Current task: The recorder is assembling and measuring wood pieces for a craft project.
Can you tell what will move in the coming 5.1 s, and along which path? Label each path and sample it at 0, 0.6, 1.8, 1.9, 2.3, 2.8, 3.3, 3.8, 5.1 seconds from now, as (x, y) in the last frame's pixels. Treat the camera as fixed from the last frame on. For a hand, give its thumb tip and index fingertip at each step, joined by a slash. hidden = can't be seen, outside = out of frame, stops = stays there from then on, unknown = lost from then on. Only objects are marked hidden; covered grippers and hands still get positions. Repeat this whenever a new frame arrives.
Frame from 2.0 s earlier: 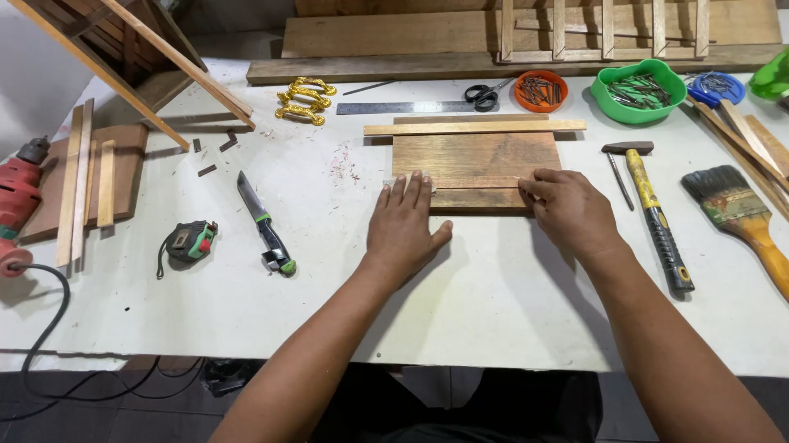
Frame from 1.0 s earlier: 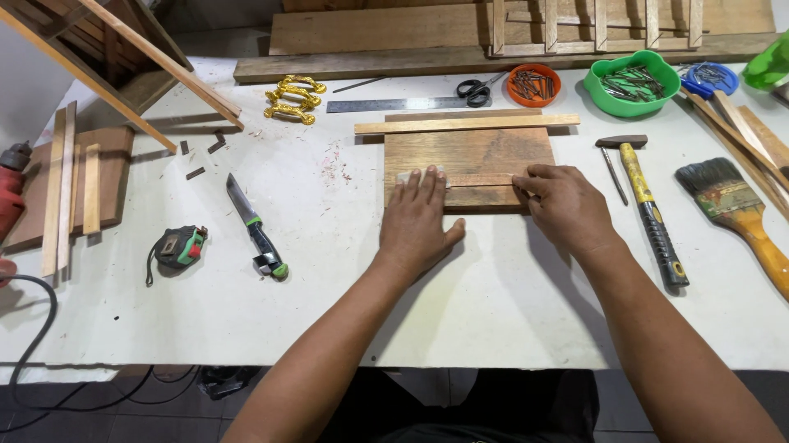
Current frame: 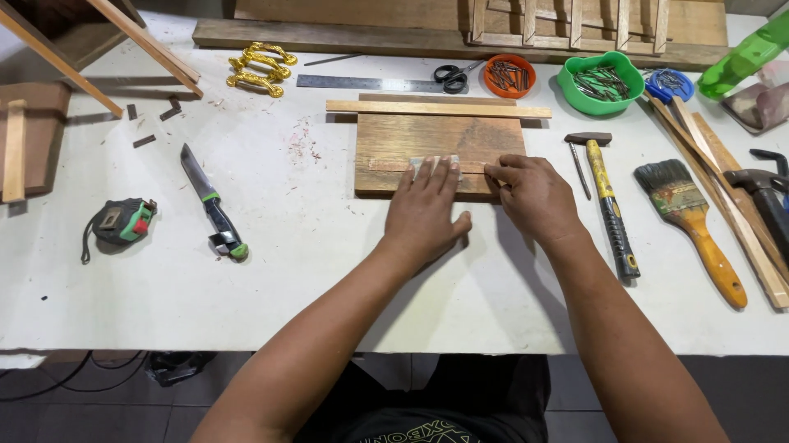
folded sandpaper piece: (434, 164) (377, 168) (356, 175) (353, 175) (332, 185) (305, 199) stops
short wooden strip: (434, 166) (439, 169) (431, 166) (426, 165) (426, 165) (426, 165) (453, 183) (447, 187) (431, 183)
long wooden strip: (439, 110) (439, 110) (439, 110) (439, 110) (439, 110) (439, 110) (439, 110) (439, 110) (438, 132)
left hand: (469, 212)/(452, 161) (403, 205)/(390, 160) (375, 209)/(348, 170) (367, 207)/(336, 169) (317, 204)/(313, 197) (373, 185)/(367, 176) (426, 181)/(425, 178) (423, 194)/(420, 191) (414, 137)/(421, 127)
right hand: (502, 186)/(489, 168) (504, 186)/(493, 170) (493, 176)/(487, 156) (453, 180)/(451, 165) (329, 202)/(326, 188) (389, 184)/(391, 166) (480, 188)/(483, 178) (475, 199)/(476, 191) (457, 132)/(455, 122)

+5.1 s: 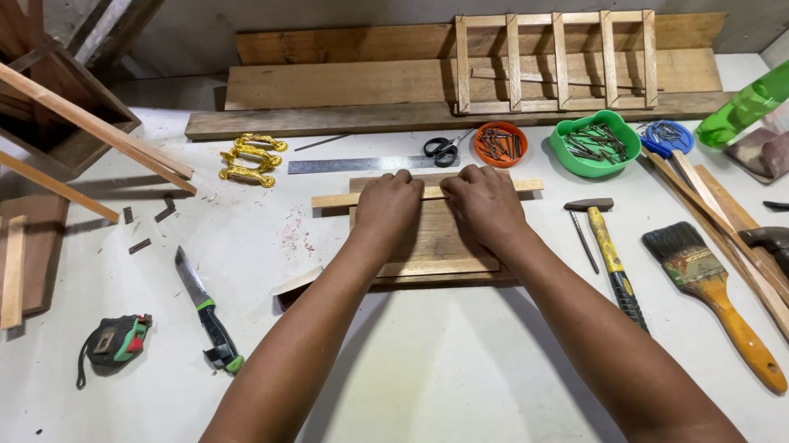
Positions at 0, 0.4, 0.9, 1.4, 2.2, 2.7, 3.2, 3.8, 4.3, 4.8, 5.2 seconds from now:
long wooden strip: (430, 192) (419, 219) (414, 215) (423, 215) stops
green and black tape measure: (117, 340) (117, 340) (117, 340) (117, 340) (119, 320) (151, 291) (303, 232) (445, 214) (460, 207) (466, 210) (467, 208)
left hand: (405, 203)/(411, 191) (396, 226)/(401, 215) (399, 219)/(398, 204) (230, 277)/(214, 251) (143, 337)/(114, 294) (181, 302)/(151, 262) (315, 242)/(309, 221) (449, 215)/(446, 213) (452, 207)/(450, 213) (459, 210)/(452, 210) (460, 209)/(453, 209)
right hand: (448, 196)/(445, 185) (439, 229)/(434, 213) (429, 223)/(424, 207) (241, 269)/(226, 248) (146, 315)/(126, 298) (179, 279)/(163, 267) (341, 234)/(330, 219) (487, 213)/(481, 210) (537, 206)/(527, 205) (534, 208)/(527, 201) (530, 206)/(520, 208)

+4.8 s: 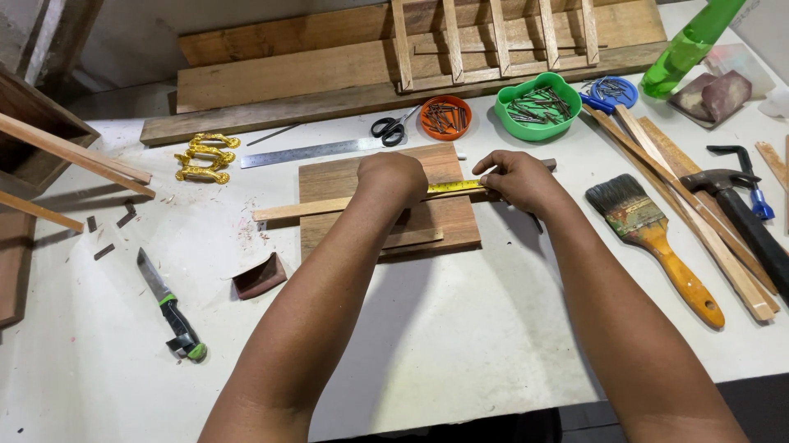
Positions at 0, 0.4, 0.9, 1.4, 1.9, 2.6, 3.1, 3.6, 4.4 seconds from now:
green and black tape measure: (414, 188) (416, 186) (386, 188) (382, 194) (381, 194) (375, 198) stops
white-tipped marking pen: (462, 156) (462, 156) (462, 156) (462, 156) (462, 156) (459, 156) (447, 162) (422, 188) (423, 176)
left hand: (407, 190)/(404, 191) (408, 188)/(404, 190) (378, 184)/(377, 185) (367, 203)/(362, 195) (367, 202)/(360, 195) (363, 205)/(352, 200) (360, 211)/(353, 198) (364, 202)/(351, 199) (363, 200)/(355, 199)
right hand: (483, 180)/(477, 175) (480, 179)/(472, 182) (474, 180)/(473, 182) (474, 181)/(473, 182) (472, 173)/(471, 171) (460, 158)/(463, 150) (450, 167)/(453, 162) (425, 190)/(427, 182) (423, 180)/(430, 173)

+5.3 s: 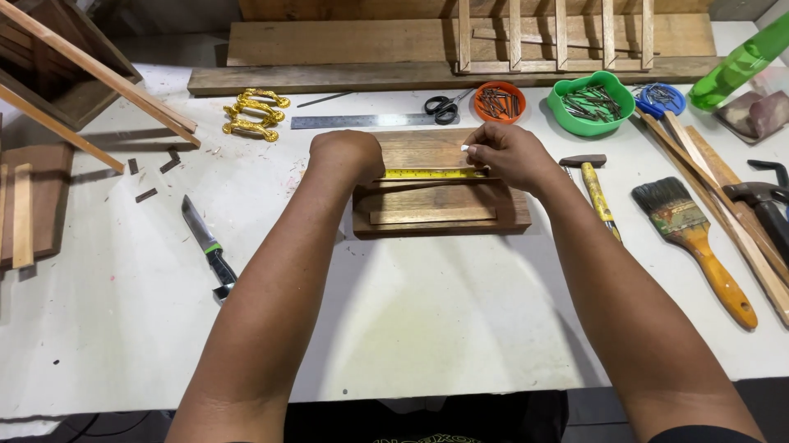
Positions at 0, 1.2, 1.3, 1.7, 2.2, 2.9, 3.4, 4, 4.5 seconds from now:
green and black tape measure: (371, 172) (370, 178) (370, 179) (371, 178) (374, 178) (316, 166) (311, 174) stops
white-tipped marking pen: (466, 148) (463, 151) (456, 152) (414, 171) (412, 173) (410, 148) (400, 153) (371, 156) (387, 133)
left hand: (362, 178)/(362, 178) (351, 181)/(345, 177) (352, 181)/(346, 175) (354, 179)/(345, 171) (349, 182)/(343, 174) (309, 170)/(305, 167) (302, 174)/(302, 168) (299, 176)/(299, 171) (306, 177)/(299, 173)
right hand: (470, 149)/(468, 149) (466, 154)/(471, 151) (458, 155)/(463, 152) (416, 172)/(423, 167) (414, 173)/(419, 168) (415, 148)/(421, 147) (404, 154)/(410, 153) (374, 157)/(380, 154) (392, 135)/(397, 134)

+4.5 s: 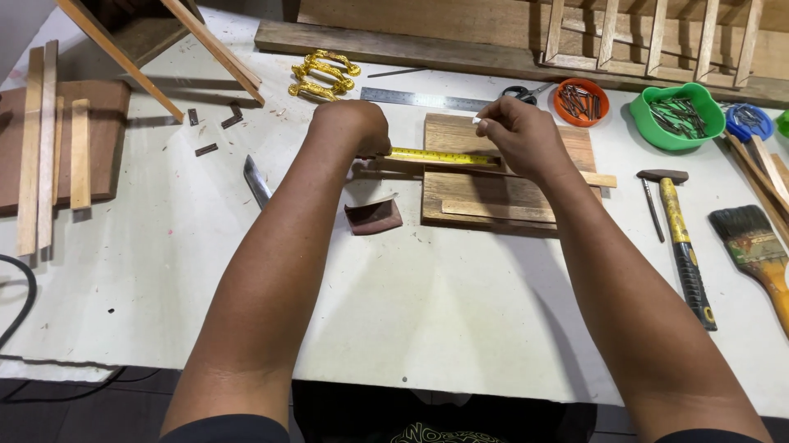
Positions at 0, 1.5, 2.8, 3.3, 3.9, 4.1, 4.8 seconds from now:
green and black tape measure: (376, 151) (373, 154) (516, 208) (527, 193) (523, 174) (524, 157) (629, 158)
white-tipped marking pen: (477, 121) (430, 154) (528, 173) (539, 162) (543, 146) (534, 151) (637, 161)
left hand: (378, 154)/(368, 149) (364, 159)/(362, 148) (511, 219)/(492, 204) (526, 222)/(503, 201) (539, 197)/(513, 181) (542, 161)/(507, 160) (623, 183)/(625, 146)
right hand: (479, 123)/(483, 122) (430, 155)/(436, 150) (528, 176)/(535, 172) (542, 166)/(548, 160) (547, 150)/(544, 150) (540, 153)/(540, 152) (644, 163)/(648, 161)

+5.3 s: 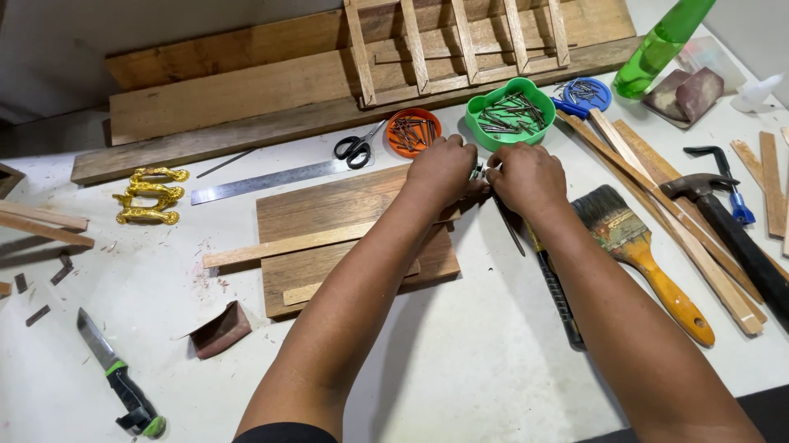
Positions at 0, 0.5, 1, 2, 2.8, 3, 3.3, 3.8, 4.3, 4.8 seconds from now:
short wooden strip: (345, 283) (345, 283) (345, 283) (371, 270) (345, 214) (345, 212) (345, 212) (343, 213) (324, 216) (324, 216)
long wooden strip: (333, 236) (333, 236) (347, 230) (323, 247) (323, 247) (323, 247) (323, 247) (323, 247) (340, 251) (360, 264)
green and black tape measure: (477, 172) (447, 174) stops
left hand: (481, 189)/(468, 158) (404, 200)/(395, 176) (344, 226)/(345, 225) (361, 276)/(355, 262) (332, 215)/(331, 207) (331, 214)/(331, 207) (332, 217)/(331, 207) (332, 216)/(329, 205) (347, 243)/(348, 235) (366, 254)/(365, 246)
right hand: (491, 173)/(496, 166) (431, 204)/(435, 188) (396, 220)/(396, 207) (394, 269)/(399, 254) (365, 215)/(366, 201) (365, 214)/(366, 200) (364, 213)/(365, 201) (361, 214)/(361, 199) (368, 243)/(365, 232) (389, 254)/(386, 241)

